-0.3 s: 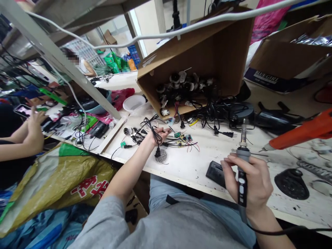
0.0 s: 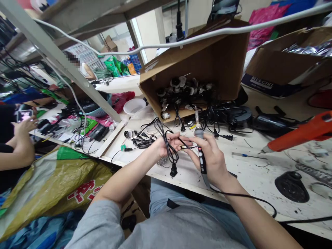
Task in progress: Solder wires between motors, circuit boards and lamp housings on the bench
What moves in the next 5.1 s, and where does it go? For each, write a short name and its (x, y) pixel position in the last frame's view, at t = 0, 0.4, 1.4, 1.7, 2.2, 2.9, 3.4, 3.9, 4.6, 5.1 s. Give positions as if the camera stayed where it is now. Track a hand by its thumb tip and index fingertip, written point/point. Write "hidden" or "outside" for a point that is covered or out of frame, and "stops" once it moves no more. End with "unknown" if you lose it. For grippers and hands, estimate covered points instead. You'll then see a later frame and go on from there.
grey soldering iron: (200, 145) (205, 141) (235, 163) (240, 164) (238, 162) (246, 172) (251, 177) (249, 175) (248, 173) (247, 171)
bundled black power cord with plug: (168, 144) (150, 151) hidden hidden hidden hidden hidden hidden hidden hidden
small motor with black disc and wires: (165, 116) (165, 116) (174, 114) (177, 113) (223, 160) (229, 158) (235, 164) (235, 165) (233, 161) (232, 161)
left hand: (179, 134)/(189, 137) (158, 136)/(166, 142) (170, 110)/(169, 112) (173, 104)/(171, 108) (219, 152)/(214, 156) (213, 146)/(206, 152) (222, 157)/(216, 161) (229, 165)/(220, 167) (228, 162)/(221, 165) (233, 171)/(228, 169)
right hand: (189, 148)/(189, 138) (196, 144)/(192, 137) (220, 161)/(219, 157) (224, 160)/(227, 156) (215, 161)/(229, 151) (230, 168)/(238, 159) (237, 172)/(240, 168) (239, 172)/(239, 166) (233, 169)/(240, 164) (233, 167)/(239, 163)

